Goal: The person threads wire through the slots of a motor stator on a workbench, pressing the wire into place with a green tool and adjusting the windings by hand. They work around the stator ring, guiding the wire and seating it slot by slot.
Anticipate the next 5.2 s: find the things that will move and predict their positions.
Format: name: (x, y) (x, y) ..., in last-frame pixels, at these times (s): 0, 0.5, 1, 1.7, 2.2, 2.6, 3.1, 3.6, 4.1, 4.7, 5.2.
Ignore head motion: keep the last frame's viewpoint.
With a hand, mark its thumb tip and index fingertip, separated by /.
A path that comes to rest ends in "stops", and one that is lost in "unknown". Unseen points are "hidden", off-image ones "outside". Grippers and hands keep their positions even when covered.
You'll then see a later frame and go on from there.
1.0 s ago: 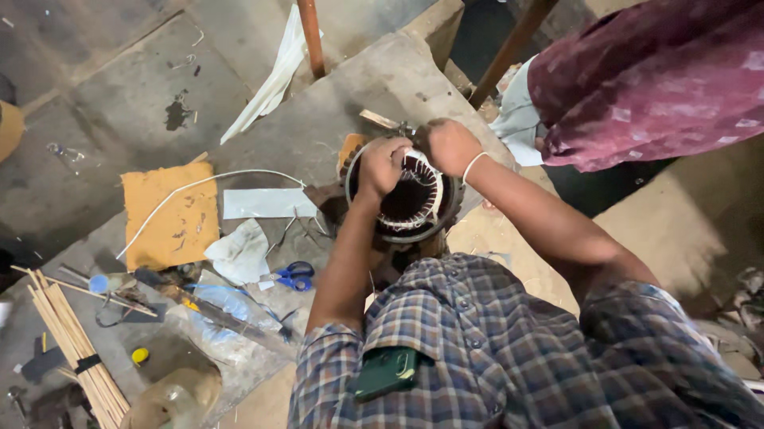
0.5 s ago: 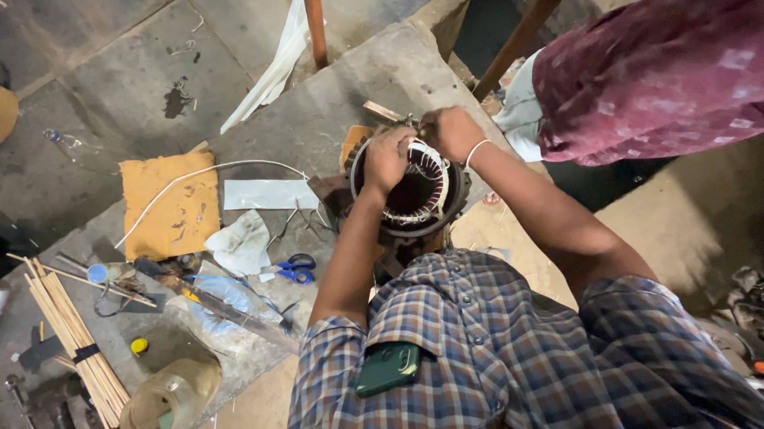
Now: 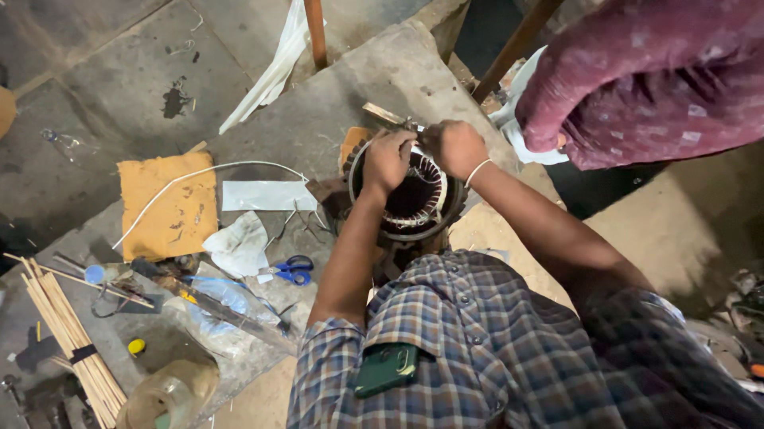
white lacing cord: (418, 148) (417, 147) (411, 150) (385, 155) (383, 146) (385, 144) (386, 138) (389, 145) (396, 174) (383, 164) (381, 143)
left hand: (411, 140)/(414, 135) (408, 141)/(416, 130) (394, 170)/(389, 167) (378, 175)/(377, 170) (371, 161)/(362, 181) (361, 170)/(364, 167) (375, 165)/(377, 163) (376, 164)/(367, 181) (373, 190)/(368, 194) (374, 185)/(363, 186) (382, 182)/(375, 182)
right hand: (425, 141)/(429, 138) (423, 135)/(425, 130) (417, 136)/(412, 127) (392, 147)/(394, 139) (395, 141)/(391, 134) (398, 138)/(394, 134) (389, 130)/(389, 131) (399, 126)/(395, 125) (413, 108)/(417, 101) (391, 153)/(387, 152) (384, 129)/(381, 129)

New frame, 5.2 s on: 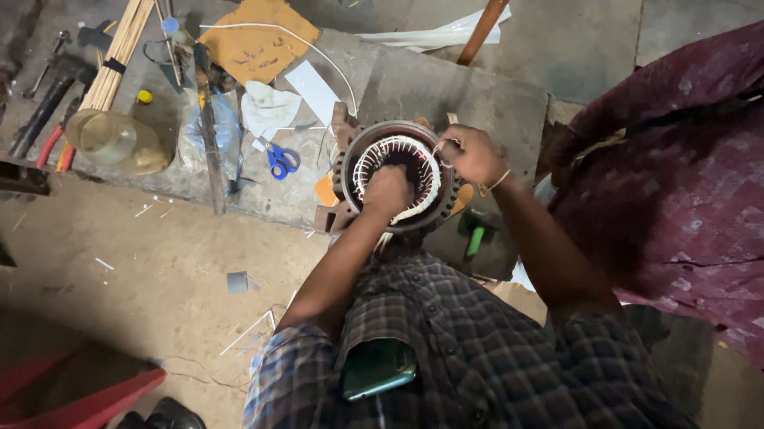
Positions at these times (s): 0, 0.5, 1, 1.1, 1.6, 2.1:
white lacing cord: (432, 155) (381, 202) (378, 191) (375, 192) (373, 190) (354, 190)
left hand: (405, 183)/(402, 178) (363, 195)/(367, 188) (315, 217)/(314, 219) (308, 218)/(308, 221) (300, 216)/(303, 214) (276, 203)/(273, 198)
right hand: (441, 145)/(440, 143) (435, 160)/(437, 151) (443, 171)/(435, 161) (442, 172)/(435, 164) (445, 169)/(445, 167) (471, 185)/(475, 178)

